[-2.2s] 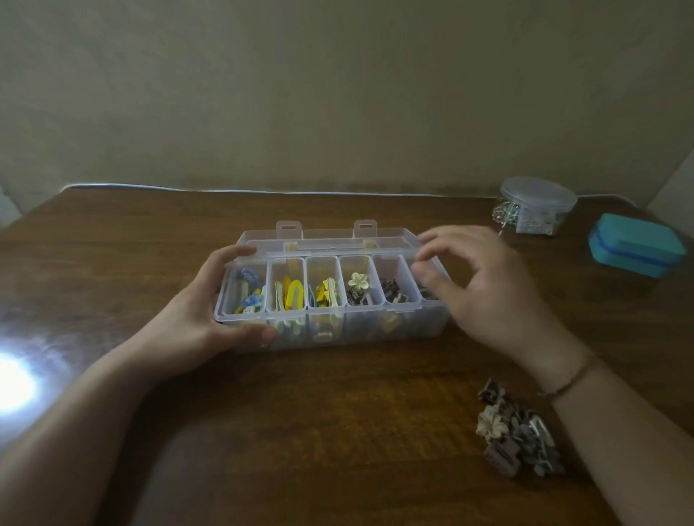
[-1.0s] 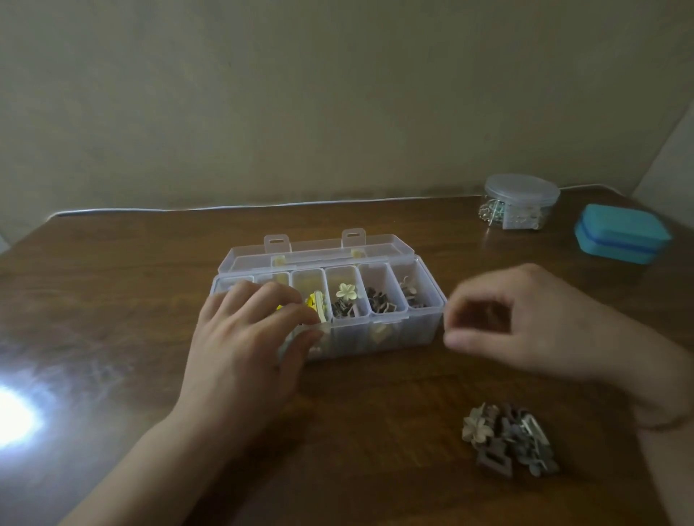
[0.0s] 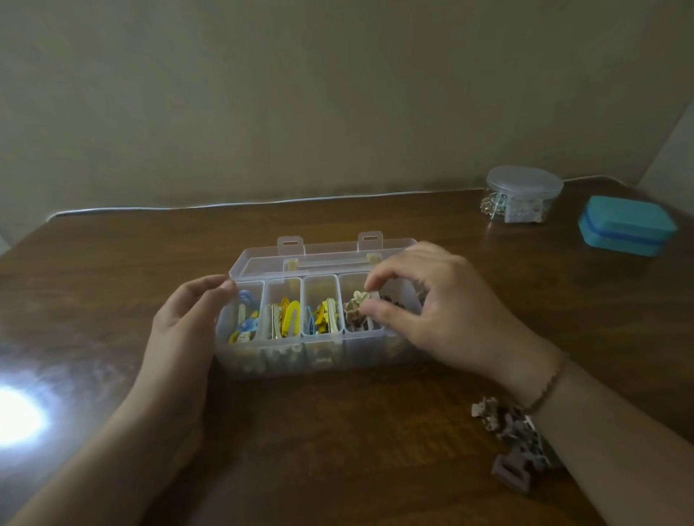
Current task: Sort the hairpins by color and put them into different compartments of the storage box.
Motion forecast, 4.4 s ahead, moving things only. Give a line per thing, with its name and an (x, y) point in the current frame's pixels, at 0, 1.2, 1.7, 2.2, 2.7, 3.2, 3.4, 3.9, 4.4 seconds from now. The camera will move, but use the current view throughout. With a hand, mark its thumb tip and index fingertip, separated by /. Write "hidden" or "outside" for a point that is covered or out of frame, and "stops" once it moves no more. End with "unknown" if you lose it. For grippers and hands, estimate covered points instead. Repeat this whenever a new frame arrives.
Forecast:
small dark brown hair clip: (510, 418) (510, 418) (511, 412) (435, 305) (435, 305) hidden hidden hidden hidden
small dark flower hair clip: hidden (516, 434) (516, 434) (516, 434) (516, 437) (431, 303) (402, 308) (396, 308) (396, 308)
gray flower hair clip: (537, 453) (537, 453) (537, 453) (537, 453) (537, 453) (537, 453) (537, 453) (537, 453) (492, 307)
right hand: (360, 302)/(361, 288) (456, 256)/(455, 257) (489, 403)/(480, 409) (450, 285)/(446, 279) (511, 465)/(477, 434) (441, 329)/(430, 309) (399, 305)/(393, 285) (559, 525)/(496, 441) (488, 334)/(475, 305)

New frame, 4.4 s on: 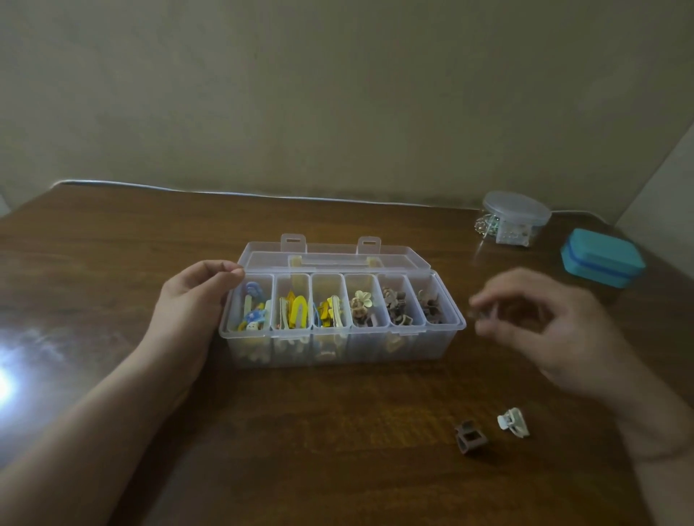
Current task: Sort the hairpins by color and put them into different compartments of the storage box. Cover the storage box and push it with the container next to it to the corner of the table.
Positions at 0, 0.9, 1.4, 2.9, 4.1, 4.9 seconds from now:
gray flower hair clip: (481, 313) (422, 308) (422, 308) hidden hidden hidden
cream white claw clip: (513, 422) (448, 305) (355, 294) (355, 294) (355, 294) hidden
left hand: (240, 270)/(246, 269) (239, 268)/(246, 266) (239, 268)/(245, 267) (241, 264)/(246, 249) (201, 230)/(251, 234) (292, 360)/(286, 304)
right hand: (478, 334)/(468, 309) (436, 324)/(429, 293) (437, 403)/(425, 369) (407, 293)/(384, 287) (487, 227)/(435, 235) (404, 358)/(407, 317)

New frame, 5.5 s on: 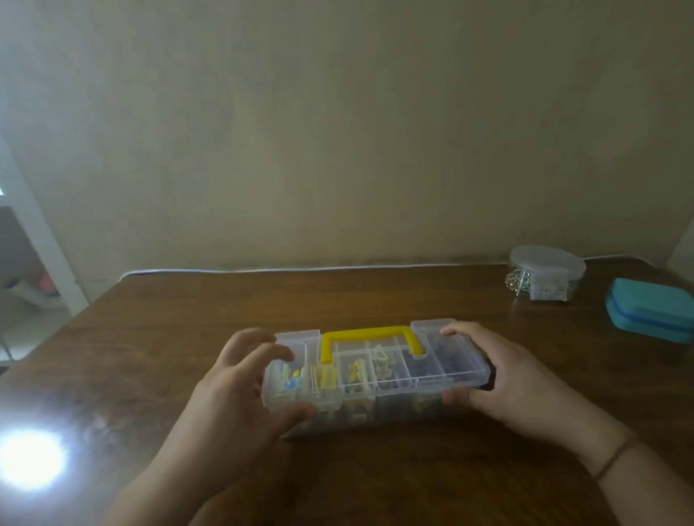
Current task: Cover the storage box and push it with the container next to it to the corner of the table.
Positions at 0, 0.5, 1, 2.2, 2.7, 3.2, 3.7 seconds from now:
clear compartment storage box with yellow handle: (375, 376) (360, 269) (361, 257) stops
round clear lidded container: (544, 273) (544, 273) (544, 273) (326, 230) stops
teal box with blue band: (652, 310) (652, 310) (652, 310) (652, 310) (652, 310) (640, 313) (607, 299)
left hand: (317, 420)/(299, 366) (321, 276)/(307, 267) (329, 263)/(310, 261) (317, 295)/(296, 263) (366, 313)/(361, 302) (646, 323)/(597, 287) (667, 333)/(596, 281)
right hand: (439, 402)/(433, 335) (402, 271)/(409, 250) (400, 260)/(407, 238) (311, 246)/(328, 222) (501, 291)/(519, 252) (641, 325)/(692, 297) (590, 333)/(635, 281)

